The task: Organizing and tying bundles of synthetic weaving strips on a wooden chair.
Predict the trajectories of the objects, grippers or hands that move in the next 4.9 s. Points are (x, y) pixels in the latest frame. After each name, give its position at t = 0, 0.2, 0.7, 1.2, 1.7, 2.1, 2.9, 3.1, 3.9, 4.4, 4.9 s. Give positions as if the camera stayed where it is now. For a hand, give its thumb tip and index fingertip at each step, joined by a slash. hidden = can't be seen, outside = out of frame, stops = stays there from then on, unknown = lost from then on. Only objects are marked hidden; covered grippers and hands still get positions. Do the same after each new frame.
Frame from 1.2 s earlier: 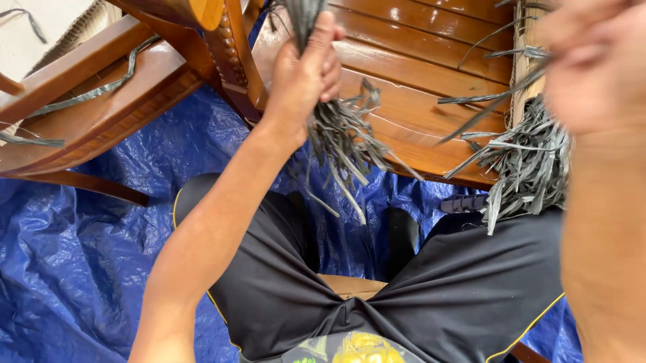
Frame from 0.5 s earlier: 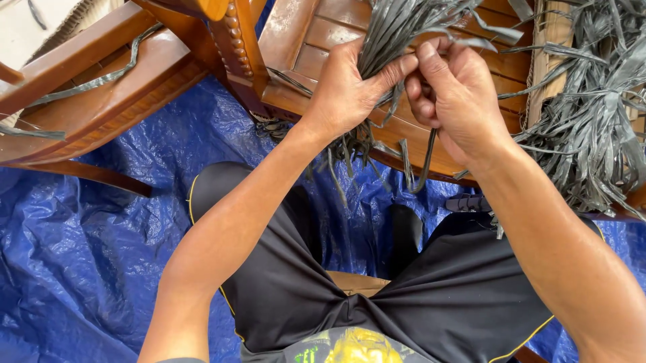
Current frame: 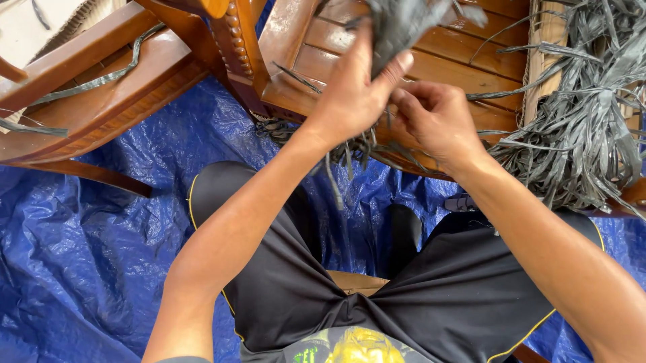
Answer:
bundle of grey synthetic strips: (382, 67) (393, 74) (408, 77) (415, 71) (418, 81) (412, 77) (411, 76) (416, 74) (413, 75) (406, 77) (406, 76)
single grey tying strip: (392, 119) (397, 138) (419, 139) (423, 132) (441, 150) (452, 97) (425, 83) (433, 70) (417, 52) (402, 58) (407, 62)
left hand: (407, 52)/(392, 23) (399, 77)/(397, 47) (404, 98)/(422, 13) (420, 40)/(414, 36) (412, 86)/(408, 76) (409, 81)/(399, 76) (407, 80)/(400, 73) (414, 79)/(404, 75) (416, 74)/(421, 62) (408, 70)/(394, 48) (410, 72)/(401, 33)
right hand: (402, 91)/(394, 103) (400, 83)/(391, 90) (427, 53)/(421, 69) (430, 43)/(422, 55) (432, 54)/(421, 94) (447, 78)/(441, 67) (425, 68)/(429, 68) (430, 60)/(434, 66) (398, 85)/(398, 81) (415, 71)/(407, 97) (417, 69)/(403, 86)

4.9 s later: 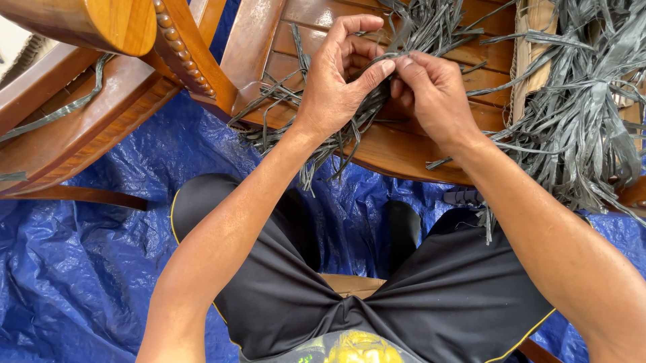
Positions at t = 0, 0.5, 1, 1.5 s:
left hand: (392, 67)/(379, 24) (378, 63)/(379, 9) (392, 65)/(397, 56) (337, 28)/(333, 31)
right hand: (401, 62)/(388, 81) (401, 66)/(402, 68) (407, 64)/(416, 64) (418, 78)/(429, 76)

